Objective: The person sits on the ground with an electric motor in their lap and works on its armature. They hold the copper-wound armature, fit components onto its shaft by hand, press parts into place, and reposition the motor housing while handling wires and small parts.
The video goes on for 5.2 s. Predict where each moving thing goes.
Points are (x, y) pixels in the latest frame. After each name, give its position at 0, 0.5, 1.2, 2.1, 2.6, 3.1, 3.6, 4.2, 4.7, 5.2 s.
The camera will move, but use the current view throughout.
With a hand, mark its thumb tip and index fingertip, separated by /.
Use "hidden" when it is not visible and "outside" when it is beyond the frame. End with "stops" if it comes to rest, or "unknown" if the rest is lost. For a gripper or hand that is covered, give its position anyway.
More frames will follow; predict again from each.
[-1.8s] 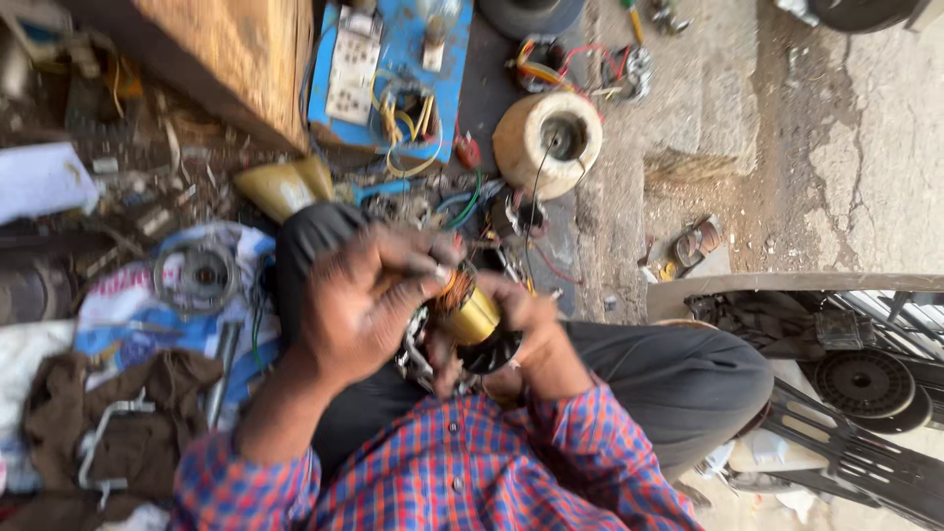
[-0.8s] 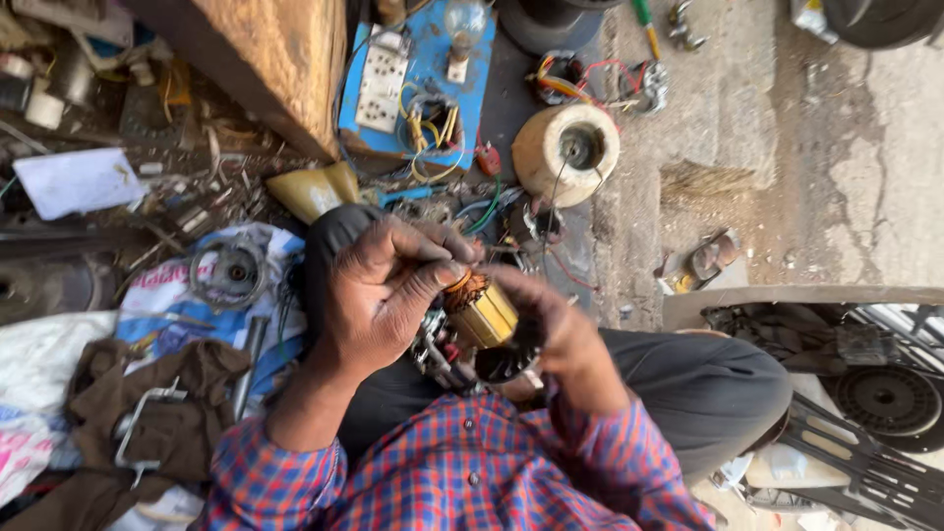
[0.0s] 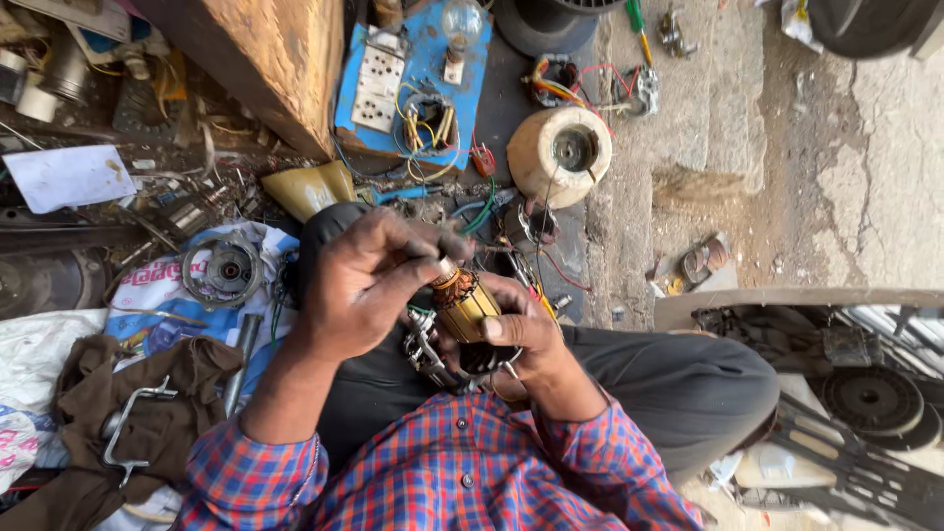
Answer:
copper-wound motor armature: (468, 308) (455, 302) (456, 302) (440, 271) (421, 293) (444, 290) (446, 305) (454, 318) (447, 318) (448, 308)
left hand: (443, 261)/(432, 252) (436, 256)/(422, 249) (434, 252)/(419, 248) (422, 230)/(410, 223) (399, 229)/(397, 226) (409, 246)/(403, 236) (396, 240)/(399, 240) (401, 267)/(399, 261) (405, 273)/(403, 267) (425, 255)/(425, 249)
right hand: (484, 331)/(431, 295) (468, 315)/(427, 293) (494, 304)/(425, 289) (430, 299)/(422, 263) (407, 334)/(413, 267) (492, 274)/(432, 266) (458, 376)/(417, 292) (495, 324)/(418, 314) (488, 317)/(412, 310) (445, 333)/(434, 280)

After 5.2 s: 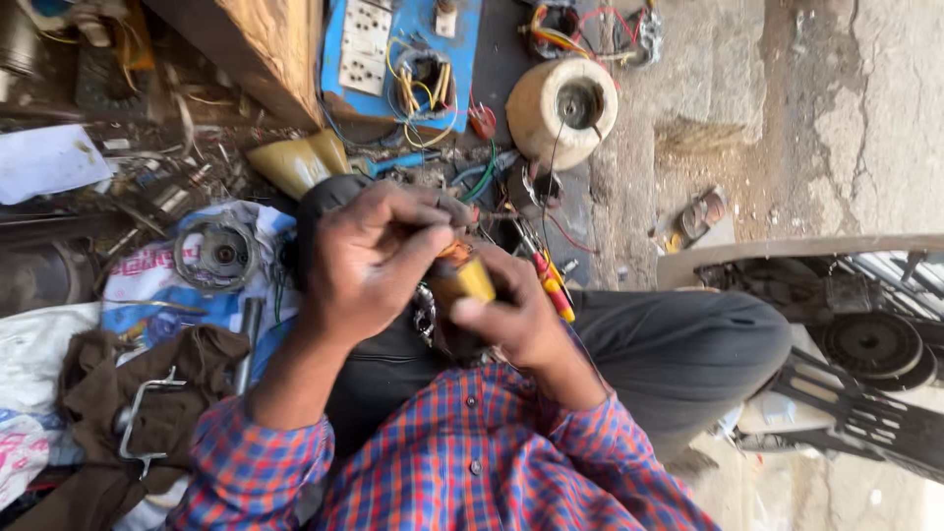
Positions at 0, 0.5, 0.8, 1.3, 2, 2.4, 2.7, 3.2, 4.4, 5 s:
copper-wound motor armature: (465, 280) (480, 283) (484, 281) (487, 300) (484, 287) (478, 299) (471, 303) (480, 280) (498, 279) (489, 287)
left hand: (438, 227)/(438, 221) (458, 233)/(453, 227) (466, 238)/(461, 229) (467, 248)/(465, 235) (454, 243)/(454, 233) (450, 253)/(449, 242) (442, 268)/(438, 260) (457, 233)/(455, 228) (478, 234)/(468, 228) (449, 247)/(439, 238)
right hand: (464, 307)/(445, 252) (526, 287)/(447, 268) (529, 282)/(450, 260) (493, 340)/(470, 248) (498, 308)/(462, 263) (515, 326)/(433, 284) (494, 304)/(423, 285) (483, 312)/(465, 238) (517, 298)/(464, 257) (593, 291)/(484, 258)

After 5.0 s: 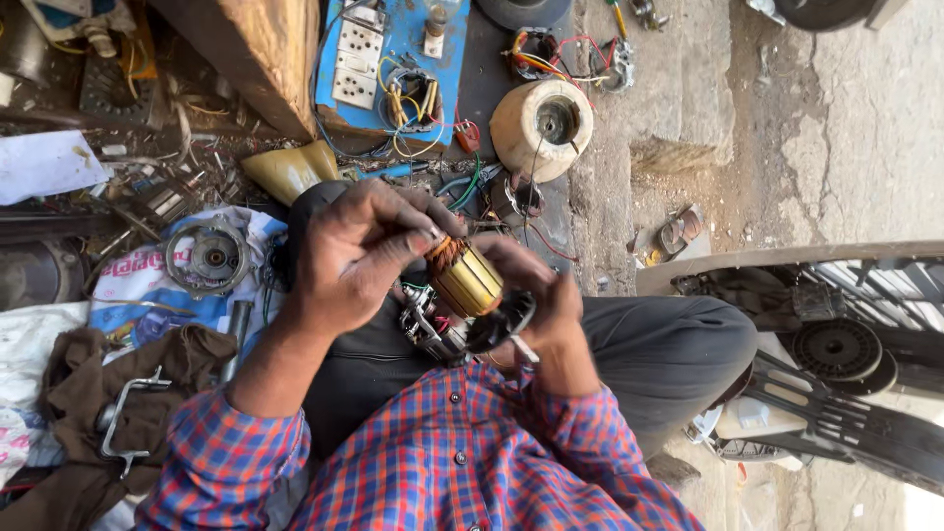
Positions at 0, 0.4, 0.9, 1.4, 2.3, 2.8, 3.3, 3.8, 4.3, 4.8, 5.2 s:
copper-wound motor armature: (466, 279) (451, 280) (459, 270) (466, 275) (470, 272) (471, 279) (457, 271) (457, 285) (455, 261) (447, 280) (550, 268)
left hand: (429, 239)/(419, 231) (440, 229)/(434, 228) (411, 248)/(409, 236) (438, 236)/(431, 227) (453, 230)/(449, 221) (431, 250)/(426, 244) (432, 226)/(422, 223) (436, 255)/(429, 247) (441, 217)/(434, 211) (428, 241)/(424, 236) (280, 170)/(277, 163)
right hand: (563, 281)/(463, 255) (445, 316)/(456, 238) (466, 308)/(451, 237) (483, 290)/(429, 263) (478, 306)/(457, 236) (471, 318)/(461, 240) (452, 301)/(448, 233) (450, 326)/(437, 259) (451, 290)/(476, 222) (428, 319)/(431, 241) (523, 312)/(546, 218)

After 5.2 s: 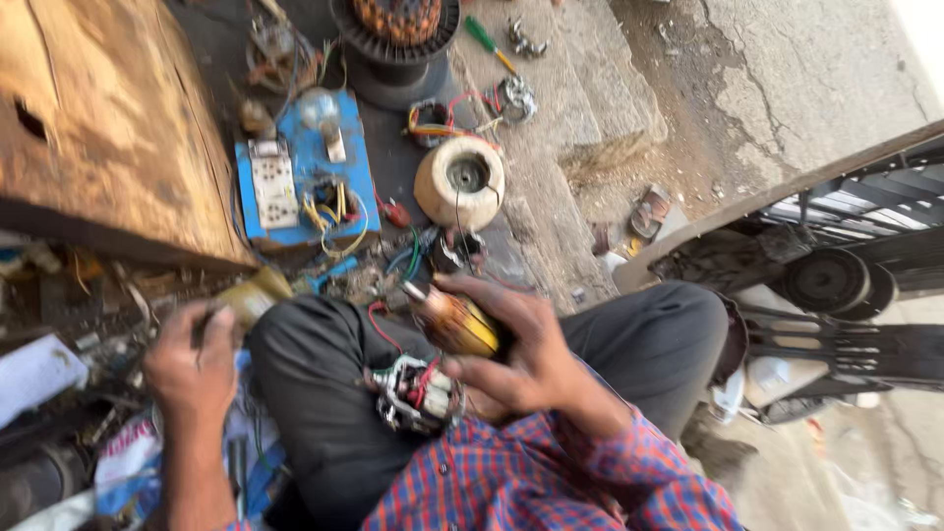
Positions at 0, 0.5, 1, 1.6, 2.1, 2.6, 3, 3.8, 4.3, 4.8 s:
copper-wound motor armature: (462, 324) (477, 328) (433, 377) (412, 328) (405, 326) (410, 345) (435, 359) (276, 444) (457, 382) (454, 402)
left hand: (224, 309)/(221, 304) (234, 360)/(224, 343) (396, 319)/(372, 274) (434, 384)/(363, 332) (424, 389)/(351, 356) (417, 399)/(354, 353) (438, 400)/(385, 364) (256, 494)/(262, 457) (453, 491)/(417, 431) (396, 409)/(385, 369)
right hand: (449, 374)/(444, 280) (487, 346)/(447, 296) (460, 351)/(413, 376) (430, 337)/(422, 294) (434, 332)/(400, 311) (424, 358)/(393, 323) (423, 348)/(427, 309) (451, 445)/(466, 362) (449, 413)/(442, 384) (466, 438)/(456, 380)

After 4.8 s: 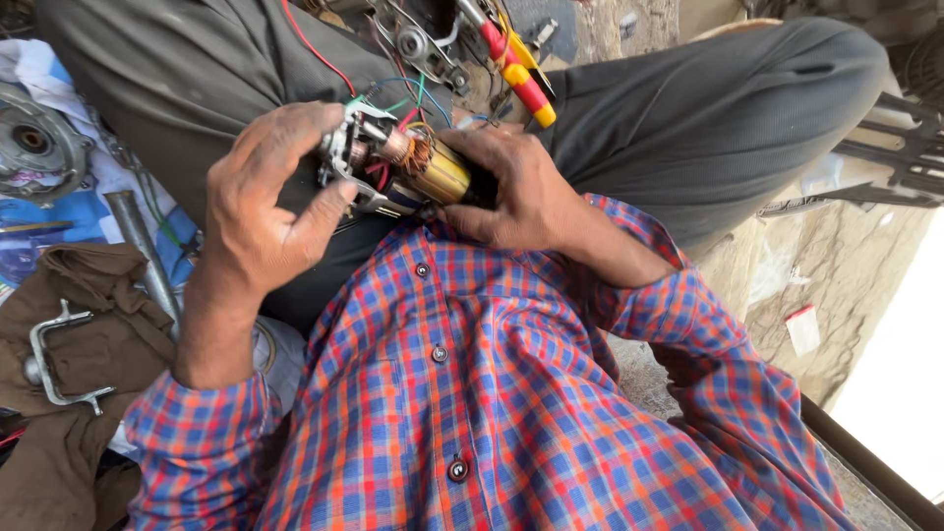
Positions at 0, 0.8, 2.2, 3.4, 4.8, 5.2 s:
copper-wound motor armature: (438, 170) (427, 164) (435, 155) stops
left hand: (353, 180)/(329, 114) (352, 138)/(358, 126) (193, 71)/(185, 43) (193, 64)/(177, 32) stops
right hand: (453, 219)/(443, 137) (448, 158)/(426, 132) (462, 150)/(437, 129) (456, 147)/(432, 124) (453, 142)/(426, 118) (454, 144)/(429, 117)

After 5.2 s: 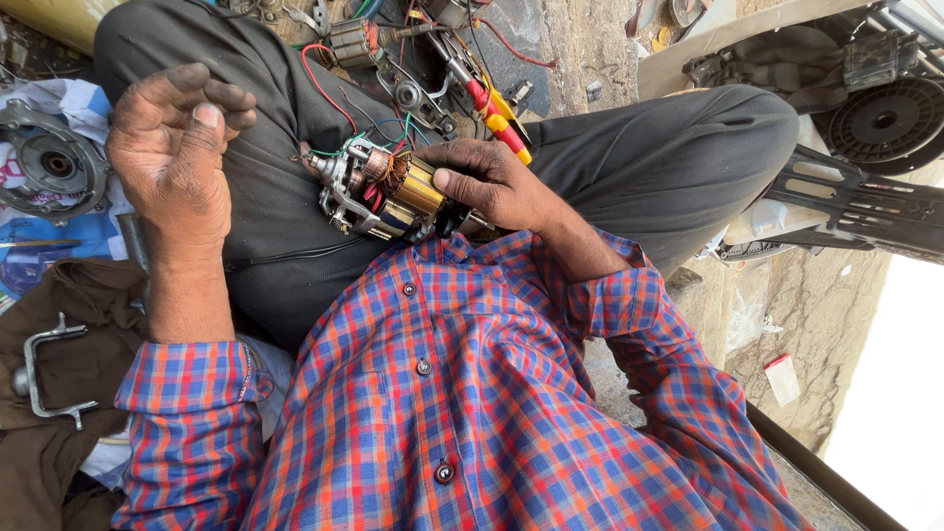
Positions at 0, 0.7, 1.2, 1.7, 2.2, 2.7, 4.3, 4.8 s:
copper-wound motor armature: (417, 187) (420, 185) (415, 184) (415, 179) (414, 179) outside hidden hidden
left hand: (215, 105)/(200, 77) (217, 107)/(207, 84) (218, 109)/(206, 74) (218, 108)/(206, 73) (220, 109)/(205, 75) (207, 108)/(197, 71) (193, 109)/(183, 71) (256, 139)/(217, 81)
right hand: (437, 182)/(416, 158) (439, 182)/(420, 160) (427, 211)/(415, 157) (424, 205)/(410, 153) (425, 202)/(410, 153) outside unknown

